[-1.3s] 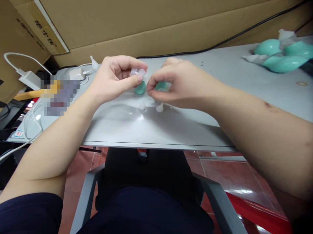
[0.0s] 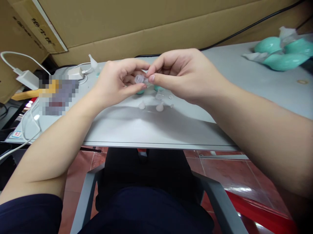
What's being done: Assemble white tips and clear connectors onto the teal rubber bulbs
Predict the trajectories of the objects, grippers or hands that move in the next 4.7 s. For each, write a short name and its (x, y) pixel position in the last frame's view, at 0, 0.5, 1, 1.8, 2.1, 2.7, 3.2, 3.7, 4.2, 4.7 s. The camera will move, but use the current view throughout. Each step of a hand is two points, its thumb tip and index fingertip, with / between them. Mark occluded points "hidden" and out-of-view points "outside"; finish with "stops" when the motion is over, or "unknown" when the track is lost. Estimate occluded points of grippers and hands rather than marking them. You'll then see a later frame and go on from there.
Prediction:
left hand: (152, 84)/(149, 74) (152, 83)/(149, 72) (152, 84)/(148, 73) (151, 84)/(149, 73) (152, 85)/(148, 73) (153, 86)/(146, 75) (152, 89)/(148, 75) (149, 94)/(149, 75) (153, 93)/(146, 82) (150, 91)/(145, 81)
right hand: (139, 84)/(148, 78) (139, 85)/(148, 80) (139, 85)/(150, 78) (137, 85)/(151, 78) (140, 83)/(150, 79) (135, 84)/(150, 79) (136, 85)/(150, 80) (140, 88)/(151, 81) (135, 93)/(151, 88) (137, 89)/(151, 87)

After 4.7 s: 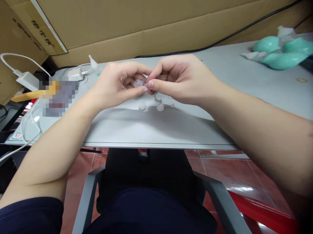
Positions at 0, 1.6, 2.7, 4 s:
clear plastic connector: (140, 84) (141, 80) (149, 77) (145, 82)
left hand: (150, 91)/(145, 81) (152, 83)/(146, 77) (144, 76)/(148, 74) (148, 83)/(150, 74)
right hand: (138, 89)/(151, 87) (138, 79)/(149, 83) (139, 79)/(143, 79) (147, 81)/(147, 84)

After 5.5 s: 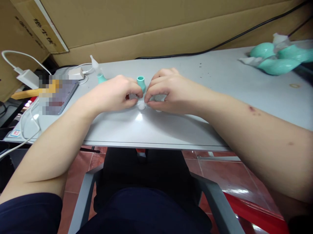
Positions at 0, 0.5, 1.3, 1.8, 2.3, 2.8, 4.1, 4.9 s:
white cone tip: (158, 110) (158, 110) (158, 110) (157, 108) (151, 98) (151, 93) (143, 86) (151, 81)
left hand: (131, 99)/(139, 102) (132, 102)/(139, 103) (136, 110)/(143, 105) (139, 109)/(146, 102) (153, 75)/(154, 75) (158, 99)/(159, 74) (149, 96)/(143, 86) (155, 81)/(142, 78)
right hand: (148, 102)/(146, 107) (147, 103)/(148, 109) (156, 108)/(155, 114) (157, 106)/(155, 114) (142, 96)/(150, 92) (137, 88)/(151, 81) (173, 105)/(169, 107) (140, 85)/(156, 77)

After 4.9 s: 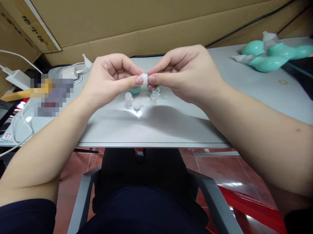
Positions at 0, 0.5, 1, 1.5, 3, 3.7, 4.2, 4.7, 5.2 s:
clear plastic connector: (155, 95) (155, 95) (155, 95) (155, 95) hidden (155, 98) (151, 84) stops
white cone tip: (144, 80) (142, 75) (143, 76) (144, 78) (157, 111) (155, 108) stops
left hand: (148, 80)/(136, 78) (148, 75)/(135, 72) (146, 75)/(137, 72) (148, 77)/(139, 73) (152, 104)/(158, 110) (147, 95)/(145, 101) (148, 82)/(145, 85) (150, 81)/(144, 83) (149, 81)/(141, 84)
right hand: (134, 84)/(150, 76) (133, 77)/(146, 75) (137, 80)/(149, 74) (135, 84)/(149, 75) (167, 95)/(162, 99) (156, 99)/(156, 98) (150, 84)/(156, 75) (145, 83)/(152, 77) (144, 87)/(151, 77)

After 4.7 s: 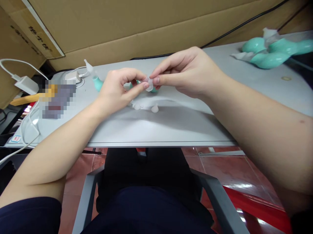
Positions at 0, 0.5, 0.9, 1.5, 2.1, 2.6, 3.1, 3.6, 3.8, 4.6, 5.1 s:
clear plastic connector: (149, 84) (148, 86) (149, 85) (149, 83) (144, 84) (145, 83) (163, 55) (152, 69) (154, 70) (165, 41) (155, 58)
teal rubber bulb: (154, 88) (154, 88) (154, 88) (154, 88) (154, 88) (154, 88) (154, 88) (154, 88) (154, 88) (151, 75) (141, 80)
left hand: (149, 83)/(144, 84) (148, 83)/(141, 85) (150, 80)/(144, 83) (150, 79)/(144, 83) (144, 80)/(143, 89) (140, 87)/(143, 88) (143, 76)/(141, 56) (134, 80)/(144, 71) (134, 79)/(141, 73) (152, 74)/(142, 63) (145, 83)/(146, 83)
right hand: (144, 85)/(151, 78) (143, 88)/(150, 79) (145, 87)/(153, 78) (142, 87)/(159, 71) (137, 99)/(136, 72) (139, 92)/(130, 79) (147, 72)/(153, 53) (143, 83)/(148, 66) (147, 82)/(148, 67) (145, 55)/(166, 30) (142, 71)/(153, 51)

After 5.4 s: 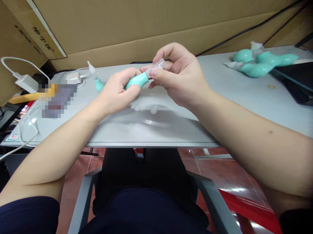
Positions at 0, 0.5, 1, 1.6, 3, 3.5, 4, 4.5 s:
clear plastic connector: (156, 68) (148, 74) (150, 78) (148, 85) (141, 74) (144, 80) (142, 81) (142, 86)
white cone tip: (154, 110) (154, 110) (154, 110) (154, 110) (154, 109) (154, 76) (153, 78) (152, 86)
teal rubber bulb: (137, 81) (132, 80) (131, 82) (133, 86) (129, 83) (128, 86) (128, 86) (129, 88)
left hand: (143, 80)/(138, 86) (146, 81)/(137, 80) (144, 84)/(137, 84) (137, 92)/(135, 88) (139, 81)/(139, 84) (144, 87)/(138, 87) (142, 87)/(141, 84) (137, 93)/(140, 85)
right hand: (140, 79)/(156, 62) (142, 83)/(140, 85) (142, 83)/(147, 80) (141, 89)/(145, 89) (149, 111)/(152, 111) (146, 87)/(156, 73) (140, 88)/(150, 76) (143, 91)/(148, 90)

